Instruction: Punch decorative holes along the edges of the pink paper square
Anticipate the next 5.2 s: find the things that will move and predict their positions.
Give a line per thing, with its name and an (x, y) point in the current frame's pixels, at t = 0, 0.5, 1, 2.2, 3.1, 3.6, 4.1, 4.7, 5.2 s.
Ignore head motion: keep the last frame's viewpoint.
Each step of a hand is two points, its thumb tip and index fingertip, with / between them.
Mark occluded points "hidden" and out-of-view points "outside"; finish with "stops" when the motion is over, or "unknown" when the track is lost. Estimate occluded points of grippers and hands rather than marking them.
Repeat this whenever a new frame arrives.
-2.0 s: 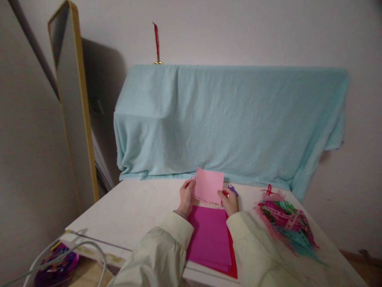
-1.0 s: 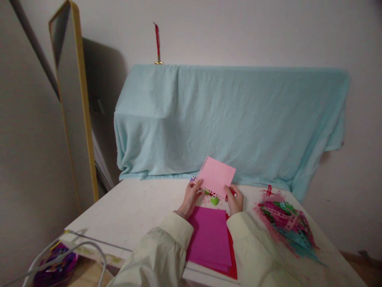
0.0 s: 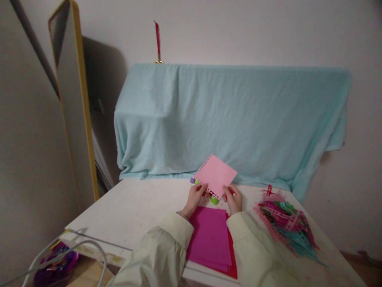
pink paper square: (215, 175) (216, 175) (215, 176) (216, 175) (211, 178) (208, 175) (207, 175) (206, 174) (204, 174)
red craft punch: (232, 192) (232, 192) (230, 192) (230, 192) hidden hidden hidden (222, 193) (221, 192)
left hand: (208, 185)/(209, 191) (207, 184)/(208, 188) (208, 185)/(209, 187) (207, 185)/(207, 183) (207, 185)/(208, 186) (204, 184)/(205, 185) stops

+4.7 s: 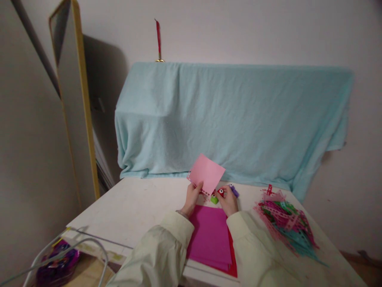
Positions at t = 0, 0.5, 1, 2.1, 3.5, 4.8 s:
pink paper square: (207, 174) (204, 173) (200, 173) stops
left hand: (203, 182)/(204, 185) (202, 182)/(203, 183) (199, 181)/(199, 182) (205, 184)/(207, 191) stops
right hand: (216, 192)/(220, 190) (217, 191)/(220, 190) (219, 194)/(221, 192) (213, 193)/(216, 195) (211, 199)/(215, 196) (211, 199)/(214, 195)

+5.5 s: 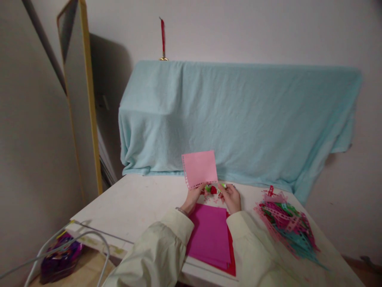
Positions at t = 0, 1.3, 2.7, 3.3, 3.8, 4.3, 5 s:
pink paper square: (200, 168) (206, 169) stops
green craft punch: (224, 187) (220, 190) (218, 190) (220, 189) (218, 191) (215, 191) (211, 194)
right hand: (220, 185)/(221, 187) (221, 186)/(219, 183) (218, 187)/(217, 186) (221, 186)/(219, 184) (217, 188)/(216, 188) (214, 189)/(212, 190) (213, 191)/(211, 194)

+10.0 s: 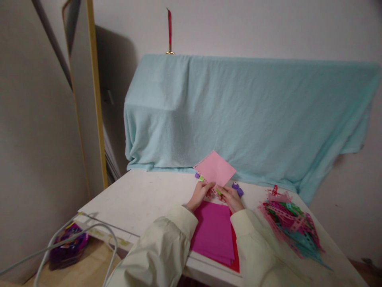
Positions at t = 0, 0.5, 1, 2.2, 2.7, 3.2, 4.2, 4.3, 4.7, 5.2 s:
pink paper square: (215, 170) (216, 169) (215, 176) (217, 181) (213, 176) (216, 179) (217, 176) (219, 175) (219, 176) (218, 171)
green craft punch: (219, 192) (221, 191) (220, 190) (215, 191) (219, 189) (222, 190) (234, 189) stops
left hand: (214, 183)/(213, 193) (215, 184)/(215, 194) (217, 184)/(219, 198) (214, 181)/(217, 196) (210, 180)/(215, 184) (214, 182)/(215, 188) (222, 191)/(221, 193) (221, 190)/(220, 193) (217, 185)/(214, 195) (214, 182)/(214, 189)
right hand: (219, 187)/(218, 192) (220, 187)/(220, 194) (219, 188)/(216, 190) (217, 188)/(214, 191) (221, 185)/(217, 188) (223, 183)/(221, 190) (226, 184)/(226, 186) (226, 184)/(226, 190) (227, 185)/(229, 192) (225, 186)/(226, 190)

